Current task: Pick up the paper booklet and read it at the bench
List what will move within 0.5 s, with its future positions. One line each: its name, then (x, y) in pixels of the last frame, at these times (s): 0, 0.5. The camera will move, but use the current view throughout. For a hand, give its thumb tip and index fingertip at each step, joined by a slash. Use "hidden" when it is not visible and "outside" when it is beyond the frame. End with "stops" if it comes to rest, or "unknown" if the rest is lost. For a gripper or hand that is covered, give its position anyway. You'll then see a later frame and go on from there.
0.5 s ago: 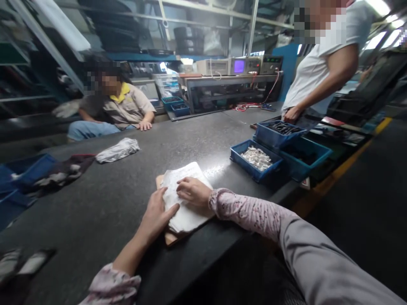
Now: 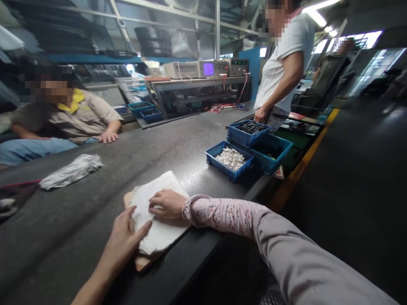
right hand: (147, 213)/(150, 208) (160, 191)/(162, 190)

